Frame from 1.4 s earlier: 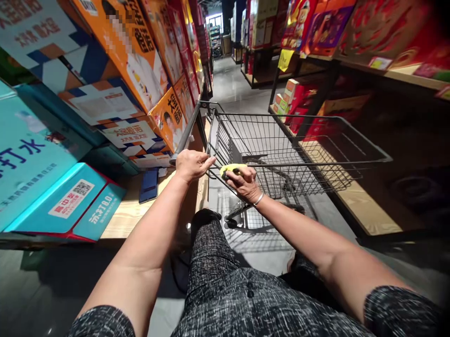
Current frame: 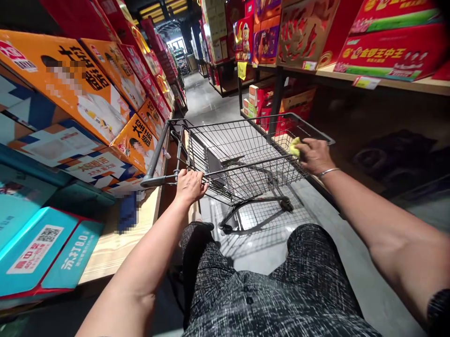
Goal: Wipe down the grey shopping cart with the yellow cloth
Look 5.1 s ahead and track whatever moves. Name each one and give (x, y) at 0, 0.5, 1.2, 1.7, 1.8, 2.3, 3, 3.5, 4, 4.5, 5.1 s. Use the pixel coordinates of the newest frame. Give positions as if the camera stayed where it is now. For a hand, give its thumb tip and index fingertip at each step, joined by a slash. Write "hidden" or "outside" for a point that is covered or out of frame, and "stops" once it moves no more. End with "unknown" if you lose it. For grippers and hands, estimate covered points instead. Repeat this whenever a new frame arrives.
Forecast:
grey wire shopping cart: (243, 159) (242, 156) (238, 154) (240, 153) (240, 152) (235, 153) (230, 159) (230, 158) (233, 155) (231, 157) (230, 159)
yellow cloth: (295, 148) (225, 172) (249, 197) (240, 175) (247, 185) (258, 174) (270, 196) (289, 155) (286, 190) (297, 155) (320, 150)
left hand: (207, 183)/(201, 181) (202, 181)/(200, 181) (203, 182)/(198, 181) (229, 173)/(226, 162) (235, 176)/(231, 165) (231, 172)/(224, 169) (227, 172)/(222, 170) (227, 172)/(221, 171) (228, 173)/(222, 171) (234, 174)/(226, 173) (238, 173)/(230, 172)
right hand: (298, 159)/(294, 147) (223, 183)/(221, 169) (254, 202)/(247, 202) (241, 186)/(236, 186) (248, 193)/(244, 193) (259, 184)/(253, 184) (274, 204)/(267, 201) (280, 172)/(278, 165) (288, 200)/(279, 195) (297, 164)/(292, 150) (327, 158)/(317, 151)

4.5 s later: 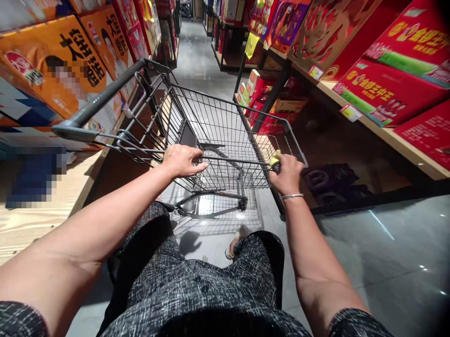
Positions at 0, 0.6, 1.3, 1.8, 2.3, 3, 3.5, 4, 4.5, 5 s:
grey wire shopping cart: (210, 142) (208, 143) (209, 141) (217, 135) (222, 129) (220, 128) (215, 133) (215, 135) (212, 139) (210, 140)
yellow cloth: (276, 162) (295, 162) (286, 170) (274, 178) (249, 190) (249, 193) (280, 182) (235, 204) (229, 191) (260, 179)
left hand: (207, 164)/(199, 159) (212, 163)/(203, 159) (200, 146)/(197, 146) (243, 170)/(246, 163) (245, 156)/(239, 160) (250, 163)/(251, 160) (241, 160)/(239, 162) (224, 163)/(225, 163) (220, 180)/(222, 183) (221, 187)/(221, 188)
right hand: (272, 171)/(273, 154) (297, 172)/(291, 162) (286, 179)/(283, 169) (267, 191)/(260, 182) (247, 199)/(241, 197) (246, 202)/(240, 200) (263, 194)/(260, 186) (236, 216)/(227, 211) (225, 208)/(216, 197) (257, 193)/(256, 178)

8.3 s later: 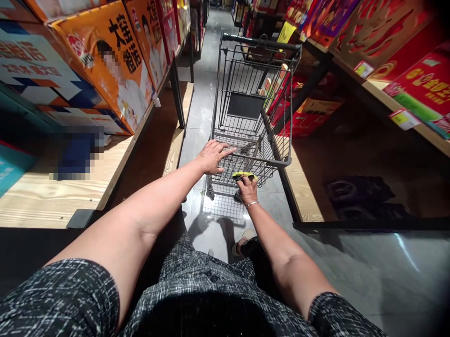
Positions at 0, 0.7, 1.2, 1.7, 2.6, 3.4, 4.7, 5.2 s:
grey wire shopping cart: (245, 118) (241, 118) (234, 118) (232, 119) (224, 117) (225, 119) (221, 129) (233, 124)
yellow cloth: (244, 175) (274, 155) (240, 182) (240, 155) (243, 167) (226, 186) (233, 150) (228, 177)
left hand: (223, 171)/(236, 150) (219, 163)/(228, 150) (206, 162)/(211, 148) (230, 167)/(233, 152) (233, 168)/(241, 157) (215, 167)/(224, 162) (216, 165)/(213, 174) (225, 155)/(219, 165)
right hand: (242, 188)/(235, 181) (266, 169)/(262, 164) (240, 192)/(232, 189) (241, 164)/(239, 152) (235, 181)/(230, 178) (227, 195)/(222, 190) (231, 163)/(228, 155) (222, 186)/(226, 178)

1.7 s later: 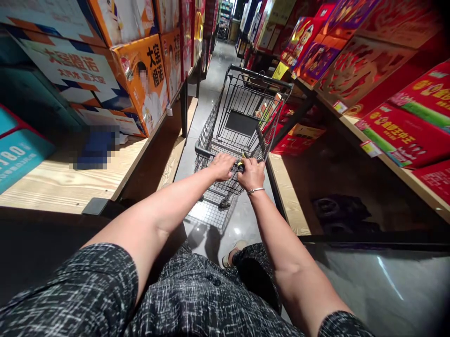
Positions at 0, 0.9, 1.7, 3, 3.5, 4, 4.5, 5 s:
grey wire shopping cart: (236, 133) (230, 130) (231, 133) (228, 140) (238, 137) (240, 134) (241, 136) (242, 140)
yellow cloth: (241, 164) (242, 175) (224, 192) (236, 159) (227, 184) (246, 168) (244, 153) (248, 155)
left hand: (232, 174)/(234, 161) (234, 175)/(241, 166) (218, 173)/(226, 169) (221, 170)/(217, 178) (229, 163)/(222, 171) (232, 162)/(225, 169) (224, 164)/(213, 168) (218, 168)/(221, 166)
right hand: (241, 172)/(241, 161) (233, 188)/(229, 185) (225, 201)/(220, 196) (233, 170)/(230, 163) (221, 192)/(225, 185) (244, 168)/(249, 164) (247, 162)/(241, 157) (247, 162)/(244, 156)

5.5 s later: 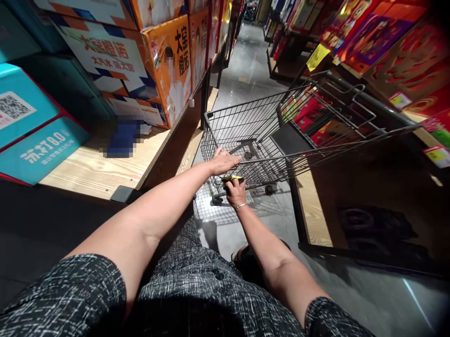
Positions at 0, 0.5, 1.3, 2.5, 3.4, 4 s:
yellow cloth: (234, 179) (248, 172) (236, 179) (293, 146) (265, 144) (242, 166)
left hand: (241, 158)/(243, 162) (236, 156)/(237, 165) (226, 155)/(230, 157) (227, 165)/(238, 150) (221, 159)/(230, 145) (222, 159)/(230, 145)
right hand: (229, 191)/(224, 185) (247, 172)/(244, 168) (235, 186)/(231, 180) (295, 154)/(293, 147) (255, 153)/(254, 149) (242, 174)/(237, 173)

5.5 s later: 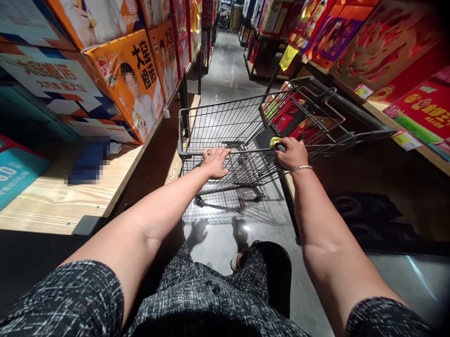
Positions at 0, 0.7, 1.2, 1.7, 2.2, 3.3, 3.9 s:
grey wire shopping cart: (247, 142) (256, 154) (259, 156) (259, 157) (259, 154) (260, 154) (264, 155)
yellow cloth: (277, 143) (269, 162) (239, 189) (327, 165) (250, 191) (263, 192) (363, 182)
left hand: (227, 172)/(231, 152) (236, 172)/(242, 150) (225, 174)/(240, 151) (226, 174)/(240, 151) (227, 171)/(239, 156) (226, 170)/(239, 153) (267, 179)/(280, 165)
right hand: (274, 150)/(274, 146) (260, 173)/(257, 166) (236, 197)/(232, 196) (318, 178)/(317, 170) (247, 200)/(242, 199) (263, 203)/(256, 196) (340, 191)/(348, 181)

